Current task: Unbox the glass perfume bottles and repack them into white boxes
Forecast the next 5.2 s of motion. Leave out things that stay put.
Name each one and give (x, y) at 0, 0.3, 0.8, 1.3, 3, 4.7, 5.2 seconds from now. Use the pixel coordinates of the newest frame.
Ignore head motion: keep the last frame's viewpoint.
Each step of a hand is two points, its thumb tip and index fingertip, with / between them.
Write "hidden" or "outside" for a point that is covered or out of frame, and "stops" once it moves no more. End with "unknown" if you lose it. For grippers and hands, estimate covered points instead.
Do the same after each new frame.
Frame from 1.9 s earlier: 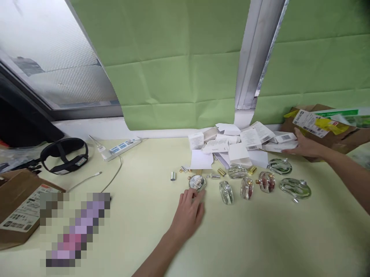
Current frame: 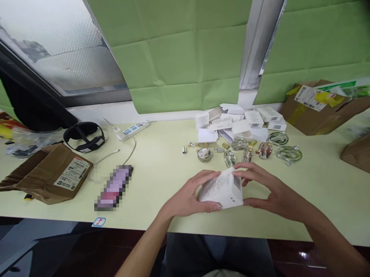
white box with yellow flower picture: (221, 190) (214, 199) (209, 200) (208, 198) (271, 111) stops
open white box with barcode: (254, 119) (254, 119) (254, 119) (254, 119) (252, 117) (248, 113) (248, 113)
left hand: (222, 210)/(223, 174) (213, 189)/(220, 192) (212, 182)/(215, 192) (213, 181)/(214, 194) (202, 161)/(207, 165) (216, 129)/(214, 127) (220, 127)/(219, 126)
right hand: (245, 203)/(233, 173) (241, 198)/(224, 177) (236, 203)/(222, 189) (230, 202)/(218, 187) (245, 109)/(251, 113) (272, 95)/(273, 95) (270, 104)/(273, 105)

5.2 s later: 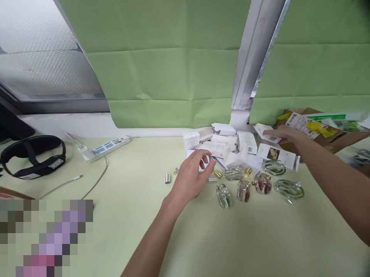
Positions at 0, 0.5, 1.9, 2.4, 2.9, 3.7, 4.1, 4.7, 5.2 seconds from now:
white box with pink flower picture: (267, 133) (266, 162) (252, 132) stops
closed white box with barcode: hidden hidden hidden (281, 133) (274, 145) (277, 147) stops
white perfume box with flower picture and text: (191, 140) (191, 140) (191, 140) (191, 140) (191, 140) (192, 141) (209, 161) (199, 235) (199, 252)
left hand: (214, 162)/(213, 158) (265, 197)/(255, 180) (228, 169)/(226, 165) (230, 171)/(228, 167) (196, 168)/(195, 169) (177, 154)/(174, 146) (203, 193)/(190, 149) (215, 258)/(191, 211) (202, 263)/(203, 232)
right hand: (265, 129)/(267, 129) (274, 176)/(258, 172) (266, 134)/(268, 133) (284, 126)/(285, 132) (261, 136)/(266, 131) (195, 136)/(191, 133) (229, 144)/(214, 135) (224, 206)/(234, 215) (222, 231)/(223, 220)

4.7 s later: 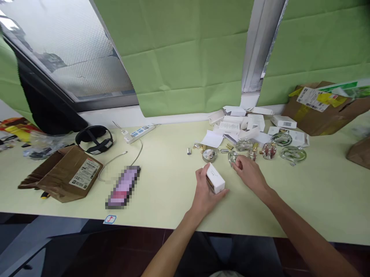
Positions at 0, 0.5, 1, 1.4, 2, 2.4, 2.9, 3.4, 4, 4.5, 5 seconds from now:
white perfume box with flower picture and text: (215, 178) (215, 183) (237, 184) (239, 187) (240, 186) (240, 186) (240, 186) (296, 189) (274, 120) stops
white cardboard box insert: hidden hidden hidden hidden hidden (220, 187) (218, 187) (214, 186) (215, 173) (223, 166) (223, 166)
round glass perfume bottle: hidden hidden hidden hidden hidden hidden hidden hidden (218, 188) (263, 184) (258, 190)
gold cylindrical bottle cap: hidden hidden hidden hidden hidden hidden hidden hidden (206, 187) (185, 152) (184, 140)
small gold screw cap: hidden hidden hidden hidden hidden hidden hidden hidden hidden (255, 170) (249, 181)
left hand: (227, 192)/(209, 164) (218, 188)/(218, 173) (236, 201)/(230, 170) (227, 202)/(226, 175) (220, 196)/(224, 200) (220, 188)/(224, 179) (224, 201)/(224, 177) (197, 197)/(204, 178) (214, 192)/(215, 180) (189, 152)/(190, 149) (245, 188)/(249, 179)
right hand: (233, 164)/(241, 168) (231, 177)/(232, 172) (239, 196)/(239, 177) (239, 199)/(238, 176) (240, 198)/(241, 174) (240, 198)/(240, 174) (241, 199)/(240, 175) (298, 197)/(294, 171) (218, 206)/(213, 180) (263, 183)/(254, 171) (254, 193)/(246, 181)

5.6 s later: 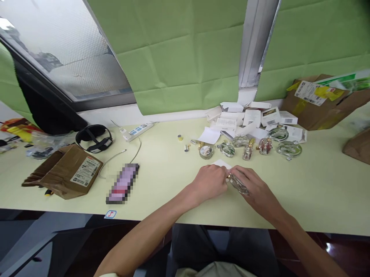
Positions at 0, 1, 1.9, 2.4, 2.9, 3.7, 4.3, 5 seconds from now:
round glass perfume bottle: (238, 184) (277, 165) (267, 159) stops
small gold screw cap: (228, 178) hidden (186, 163) stops
left hand: (226, 174)/(222, 179) (194, 161)/(193, 156) (212, 173)/(216, 163) (212, 172)/(216, 165) (212, 172)/(216, 165) (212, 172)/(217, 165) (212, 172)/(217, 165) (209, 173)/(208, 156)
right hand: (238, 185)/(228, 174) (269, 165)/(273, 158) (324, 174)/(324, 169) (324, 174)/(325, 168) (324, 175)/(325, 168) (324, 175)/(325, 167) (323, 175)/(325, 168) (266, 167)/(273, 151)

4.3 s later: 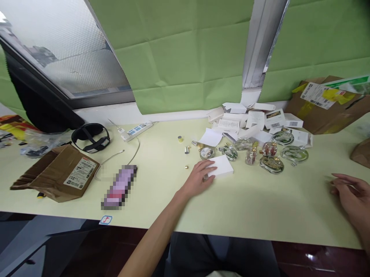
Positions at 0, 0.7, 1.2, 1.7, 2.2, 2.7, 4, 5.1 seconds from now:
white cardboard box insert: (221, 165) (218, 168) (217, 171) (214, 177) (196, 116) (190, 127) stops
open white box with printed text: (229, 125) (229, 125) (229, 125) (229, 125) (229, 125) (229, 124) (220, 129) (220, 155)
left hand: (214, 177)/(219, 169) (211, 178)/(210, 160) (211, 173)/(209, 159) (204, 167)/(206, 160) (188, 115)/(186, 109) (216, 130)/(219, 116) (209, 122)/(209, 114) (208, 165)/(203, 164)
right hand: (331, 183)/(332, 174) (270, 172)/(277, 156) (257, 185)/(253, 174) (230, 178)/(225, 165) (296, 142)/(293, 139) (254, 132)/(250, 129) (250, 130)/(249, 119) (221, 162)/(220, 151)

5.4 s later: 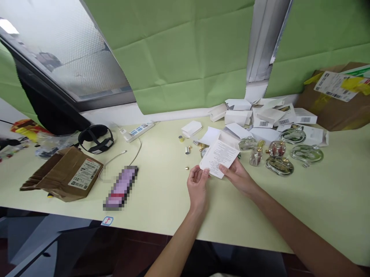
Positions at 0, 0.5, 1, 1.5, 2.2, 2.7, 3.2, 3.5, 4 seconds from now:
white perfume box with flower picture and text: (286, 115) (286, 115) (286, 115) (287, 115) (303, 95) (249, 126) (250, 126) (246, 127) (201, 109)
open white box with printed text: (219, 158) (218, 157) (217, 143) (206, 128) (201, 125) stops
left hand: (207, 169)/(202, 165) (205, 169)/(202, 166) (206, 156)/(200, 155) (203, 124)/(199, 119) (230, 126)/(227, 117) (233, 135)/(232, 121) (228, 139)/(234, 121) (224, 139)/(229, 124) (193, 125)/(186, 115)
right hand: (220, 166)/(220, 153) (219, 167)/(220, 153) (215, 150)/(220, 135) (295, 104)/(297, 106) (294, 112)/(294, 106) (244, 138)/(247, 128) (245, 139)/(248, 130) (242, 141)/(245, 130) (295, 93)/(297, 88)

